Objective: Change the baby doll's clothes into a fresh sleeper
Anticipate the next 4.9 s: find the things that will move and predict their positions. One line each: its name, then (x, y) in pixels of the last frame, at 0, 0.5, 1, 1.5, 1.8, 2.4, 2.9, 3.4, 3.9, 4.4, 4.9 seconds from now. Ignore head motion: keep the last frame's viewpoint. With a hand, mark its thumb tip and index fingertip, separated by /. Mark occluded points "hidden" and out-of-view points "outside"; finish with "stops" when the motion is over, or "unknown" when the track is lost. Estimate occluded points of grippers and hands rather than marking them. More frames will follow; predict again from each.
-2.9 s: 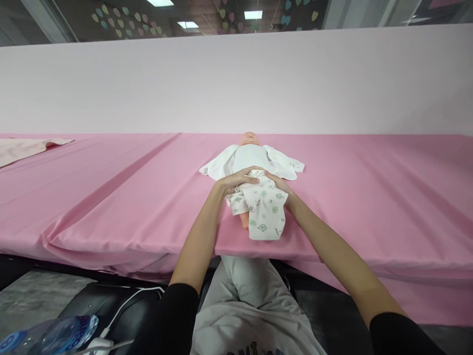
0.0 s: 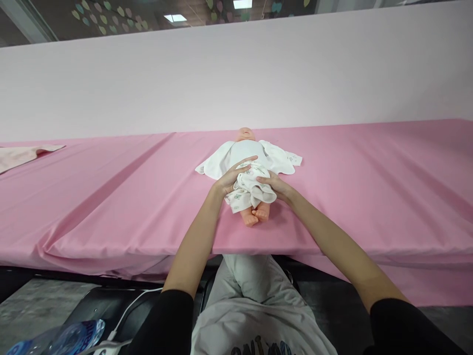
left hand: (252, 167)/(256, 156) (257, 173)/(262, 159) (256, 178)/(258, 158) (257, 180)/(260, 159) (255, 178)/(258, 157) (255, 174)/(257, 158) (252, 183)/(256, 156) (247, 183)/(258, 158) (248, 176)/(257, 158) (252, 182)/(255, 155) (252, 180)/(254, 155)
right hand: (255, 179)/(252, 172) (257, 172)/(253, 172) (257, 177)/(255, 174) (265, 181)/(253, 171) (259, 183)/(252, 171) (255, 177)/(252, 172) (257, 182)/(253, 172) (258, 183)/(254, 172) (259, 180)/(254, 173) (263, 177)/(253, 172) (260, 184)/(252, 172)

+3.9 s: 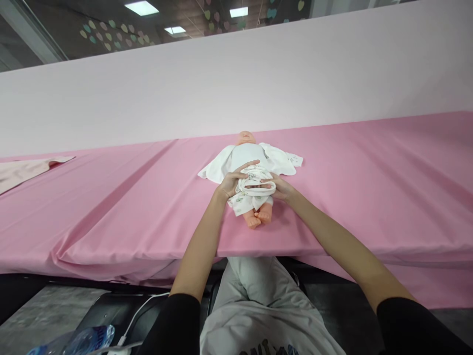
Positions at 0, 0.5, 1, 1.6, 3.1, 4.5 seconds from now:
white printed baby pants: (253, 192) (254, 192) (253, 192) (253, 192) (253, 190) (253, 203)
left hand: (249, 179)/(258, 161) (254, 185)/(256, 157) (254, 182)/(255, 158) (255, 180)/(256, 158) (249, 185)/(254, 160) (245, 201)/(256, 187)
right hand: (260, 182)/(255, 175) (264, 179)/(254, 175) (261, 186)/(253, 175) (260, 179)/(256, 176) (264, 186)/(269, 185) (265, 163)/(265, 159)

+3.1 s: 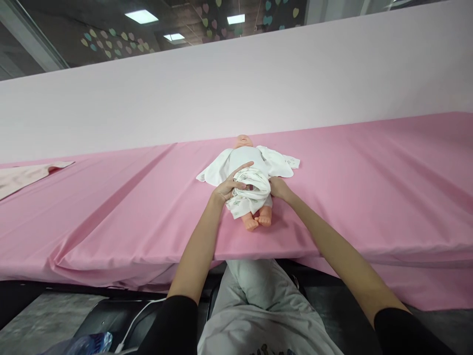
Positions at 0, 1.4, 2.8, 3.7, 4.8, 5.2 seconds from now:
white printed baby pants: (250, 193) (250, 206) (246, 187) (247, 192) (251, 193) (255, 193)
left hand: (246, 188)/(251, 163) (242, 205)/(252, 190) (249, 179)/(251, 157) (250, 184)/(254, 150) (254, 174)/(253, 169) (256, 181)/(258, 163)
right hand: (261, 189)/(266, 188) (261, 166)/(262, 162) unknown

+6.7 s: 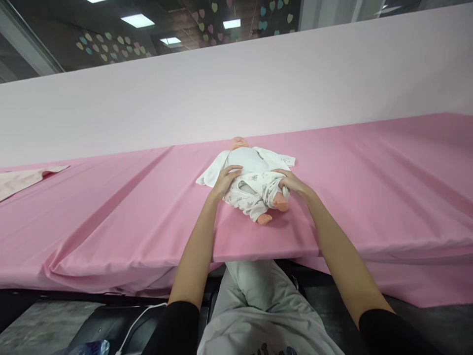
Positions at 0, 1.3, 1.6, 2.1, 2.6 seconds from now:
white printed baby pants: (256, 193) (263, 197) (264, 198) (264, 197) (260, 194)
left hand: (242, 172)/(243, 168) (256, 177)/(258, 177) (258, 185)/(257, 181) (258, 184)/(257, 181) (247, 178)/(233, 184)
right hand: (281, 184)/(269, 176) (270, 175)/(274, 178) (273, 176)/(269, 174) (269, 182)/(264, 180) (270, 173)/(280, 178)

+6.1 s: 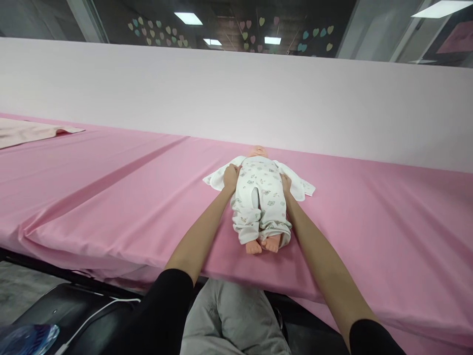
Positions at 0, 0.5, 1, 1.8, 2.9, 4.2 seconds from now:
left hand: (242, 167)/(238, 171) (248, 175)/(235, 186) (260, 188)/(249, 192) (265, 195)/(263, 198) (227, 173)/(221, 170) (254, 156)/(255, 158)
right hand: (278, 174)/(282, 179) (272, 171)/(276, 175) (271, 190)/(274, 192) (274, 181)/(276, 181) (294, 186)/(300, 183) (262, 159)/(265, 158)

